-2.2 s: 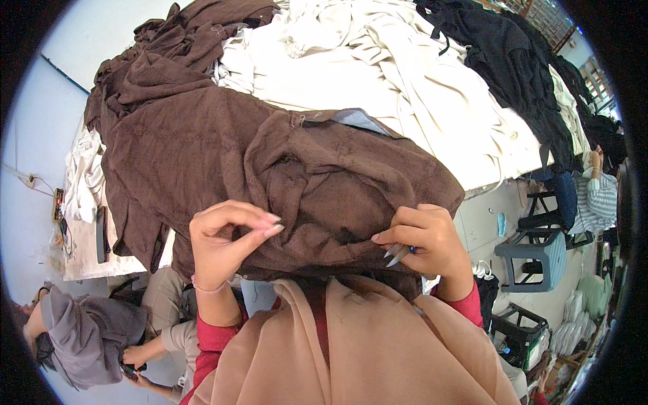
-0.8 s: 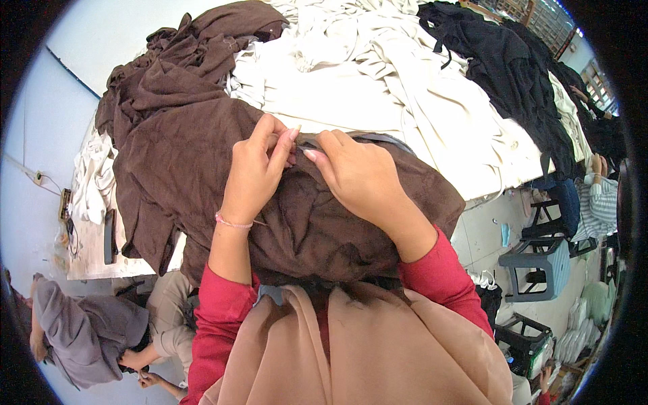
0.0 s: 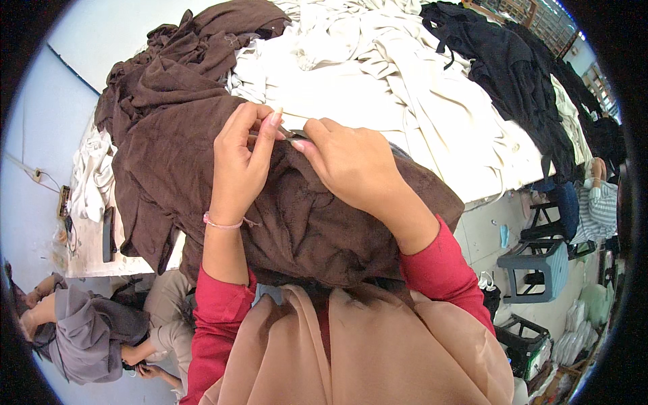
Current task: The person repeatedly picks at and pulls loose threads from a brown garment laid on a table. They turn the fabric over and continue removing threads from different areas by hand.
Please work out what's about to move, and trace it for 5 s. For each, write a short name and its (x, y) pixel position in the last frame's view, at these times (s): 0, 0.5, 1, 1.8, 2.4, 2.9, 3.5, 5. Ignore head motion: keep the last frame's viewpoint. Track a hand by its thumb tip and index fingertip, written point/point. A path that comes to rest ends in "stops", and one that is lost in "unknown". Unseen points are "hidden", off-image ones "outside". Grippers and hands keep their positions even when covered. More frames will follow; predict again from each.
brown garment: (314, 202) (312, 203) (313, 197) (325, 193) (323, 195) (315, 194) (307, 200) (305, 187)
blue-handled thread snips: (294, 136) (349, 142) (399, 145) (439, 178) (381, 173) (519, 158) (436, 157) (348, 195)
loose pale thread: (280, 124) (245, 132) (196, 187) stops
left hand: (276, 116)/(275, 120) (199, 103)/(218, 117) (294, 215)/(268, 190) (299, 209)/(279, 226) (296, 188)/(273, 172) (275, 213)/(263, 198) (246, 220)/(241, 222) (318, 217)/(319, 215)
right hand: (297, 146)/(314, 142) (325, 150)/(344, 137) (375, 143)/(380, 134) (414, 167)/(418, 166) (391, 170)/(375, 158) (494, 139)/(505, 128) (422, 144)/(417, 135) (330, 202)/(326, 189)

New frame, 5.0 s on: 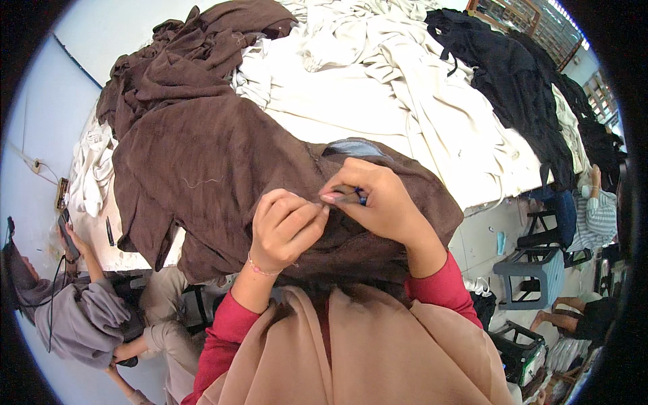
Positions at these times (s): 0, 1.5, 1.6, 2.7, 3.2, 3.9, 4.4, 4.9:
brown garment: (309, 187) (312, 205) (312, 205) (311, 203) (310, 196) (310, 182) stops
blue-handled thread snips: (350, 196) (351, 192) (351, 192) (348, 181) (379, 181) (383, 189) (390, 200) hidden
left hand: (320, 217)/(322, 215) (335, 200)/(327, 188) (335, 201)/(327, 188) (334, 199)/(329, 187) (334, 202)/(331, 189) (334, 205)/(339, 194) stops
right hand: (333, 203)/(329, 189) (353, 198)/(365, 185) (350, 200)/(365, 188) (348, 190)/(364, 188) (362, 182)/(342, 159) (354, 184)/(351, 169) (370, 194)/(365, 177) (360, 190)/(369, 194)

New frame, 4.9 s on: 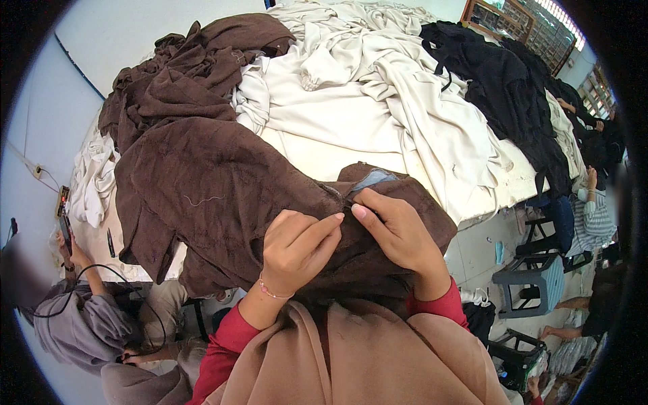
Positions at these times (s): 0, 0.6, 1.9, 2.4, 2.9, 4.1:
brown garment: (309, 205) (307, 204) (319, 207) (323, 201) stops
blue-handled thread snips: hidden hidden (372, 236) (378, 227) (364, 222) (366, 238)
left hand: (332, 226)/(337, 216) (332, 222)/(337, 216) (290, 219)/(282, 212) (332, 215)/(328, 207) (336, 215)/(334, 213) (324, 217)/(313, 227)
right hand: (355, 208)/(364, 211) (353, 207)/(362, 211) (366, 233)/(356, 222) (359, 233)/(361, 223) (354, 217)/(355, 215) (343, 231)/(341, 217)

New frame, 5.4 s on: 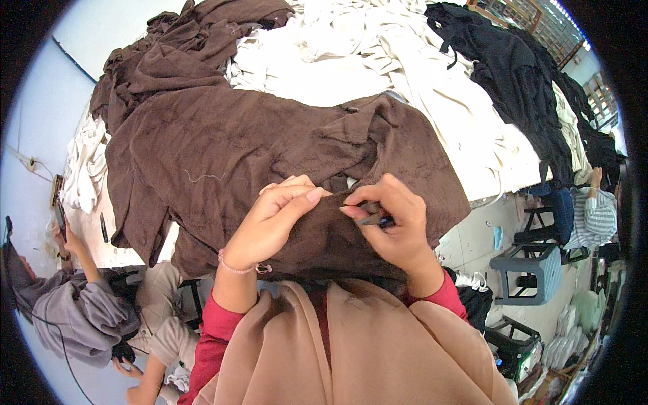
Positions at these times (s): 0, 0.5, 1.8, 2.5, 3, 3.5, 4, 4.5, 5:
brown garment: (322, 177) (320, 175) (319, 185) (313, 189) (312, 190) (315, 189) (316, 184) (318, 186) (311, 189)
blue-handled thread snips: (375, 219) (377, 206) (402, 213) (438, 227) (378, 229) (436, 175) (445, 185) (462, 176) (447, 216)
left hand: (321, 191)/(321, 206) (322, 195)/(321, 204) (318, 230)/(318, 241) (250, 183)/(246, 183) (292, 233)/(288, 217) (273, 240)/(264, 234) (276, 243)/(271, 235) (287, 212)/(278, 194) (265, 225)/(263, 225)
right hand: (351, 213)/(353, 200) (358, 217)/(369, 194) (371, 216)/(364, 199) (401, 237)/(401, 198) (362, 230)/(357, 212) (409, 162)/(418, 165) (440, 164)/(443, 184) (439, 159)/(450, 137) (434, 200)/(427, 194)

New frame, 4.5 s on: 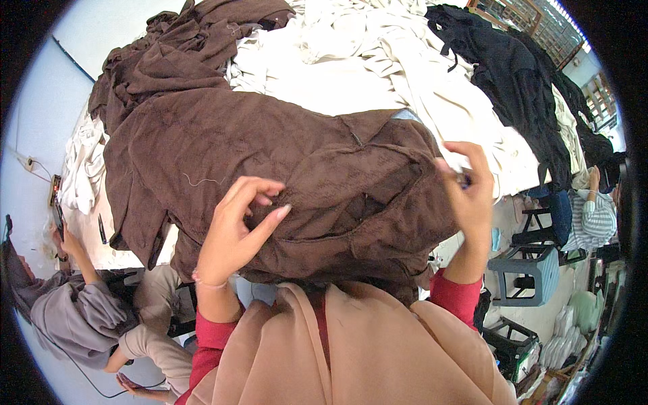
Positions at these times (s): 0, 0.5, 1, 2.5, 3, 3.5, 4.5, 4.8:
brown garment: (319, 189) (312, 192) (321, 192) (322, 205) (310, 211) (311, 213) (288, 212) (286, 214)
blue-handled thread snips: (462, 180) (447, 220) (406, 214) (364, 268) (401, 235) (421, 241) (411, 248) (383, 263)
left hand: (288, 216)/(279, 197) (265, 228)/(264, 228) (326, 222)/(318, 195) (320, 232)/(320, 211) (275, 201)/(289, 178) (278, 199)/(291, 178) (185, 164)/(200, 146) (184, 162)/(201, 145)
right hand: (440, 163)/(451, 141) (434, 204)/(427, 198) (405, 213)/(394, 190) (356, 269)/(337, 237) (379, 246)/(378, 222) (405, 249)/(405, 235) (394, 260)/(386, 235) (377, 270)/(369, 251)

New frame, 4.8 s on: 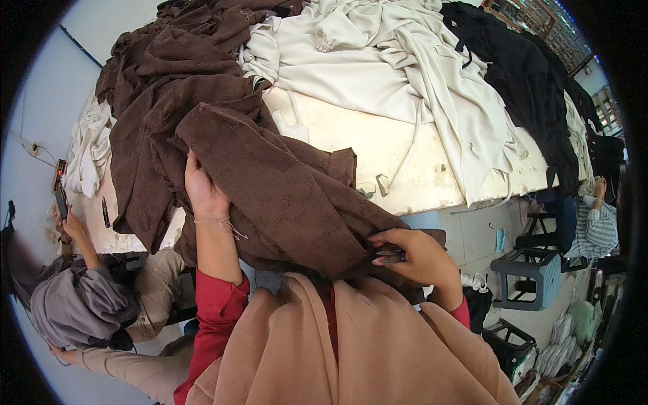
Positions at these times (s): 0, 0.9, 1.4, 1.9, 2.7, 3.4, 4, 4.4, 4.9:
brown garment: (296, 200) (310, 207) (321, 200) (316, 201) (324, 199) (320, 192) (314, 187) stops
blue-handled thread snips: (391, 255) (450, 229) (430, 256) (461, 220) (460, 218) (394, 190) (371, 220) (374, 223) (372, 234)
left hand: (193, 145)/(210, 128) (226, 139)/(222, 116) (194, 210)/(196, 194) (191, 212)/(193, 190) (268, 198)/(264, 163) (325, 238)/(328, 216) (318, 250)/(341, 236) (247, 255)/(239, 208) (256, 250)/(249, 207)
right hand: (384, 262)/(377, 243) (448, 224)/(441, 208) (427, 262)/(418, 240) (450, 224)/(455, 196) (442, 212)/(448, 187) (386, 194)/(378, 173) (365, 214)/(350, 199) (368, 221)/(352, 206) (353, 225)/(348, 201)

